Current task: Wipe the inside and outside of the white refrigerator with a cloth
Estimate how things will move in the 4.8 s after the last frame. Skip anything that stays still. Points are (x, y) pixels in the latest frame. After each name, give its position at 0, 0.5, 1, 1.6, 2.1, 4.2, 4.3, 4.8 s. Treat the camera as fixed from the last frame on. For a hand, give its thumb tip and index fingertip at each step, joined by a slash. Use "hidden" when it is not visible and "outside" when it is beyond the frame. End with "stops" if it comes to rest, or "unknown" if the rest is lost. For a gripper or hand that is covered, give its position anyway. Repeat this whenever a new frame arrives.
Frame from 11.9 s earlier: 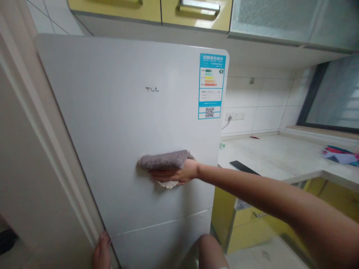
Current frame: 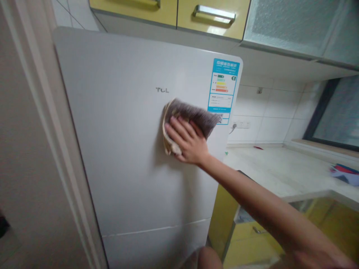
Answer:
gray-brown cloth with cream trim: (188, 126) (165, 177) (174, 87) (154, 177) (133, 99) (234, 118) (212, 175) (206, 105)
right hand: (173, 150)/(166, 127) (172, 194)/(156, 189) (154, 117)/(150, 87) (164, 194)/(148, 188) (122, 134)/(121, 119) (212, 140)/(219, 118) (204, 190)/(195, 178) (200, 135)/(190, 117)

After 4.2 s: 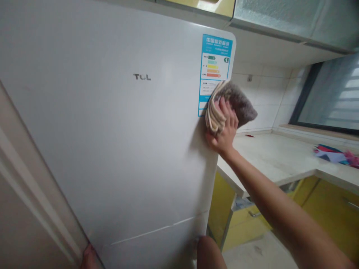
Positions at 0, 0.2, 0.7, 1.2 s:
gray-brown cloth with cream trim: (229, 107) (208, 171) (197, 93) (90, 89)
right hand: (206, 134)/(212, 108) (201, 187)/(191, 175) (192, 129)/(180, 109) (88, 134)/(60, 106)

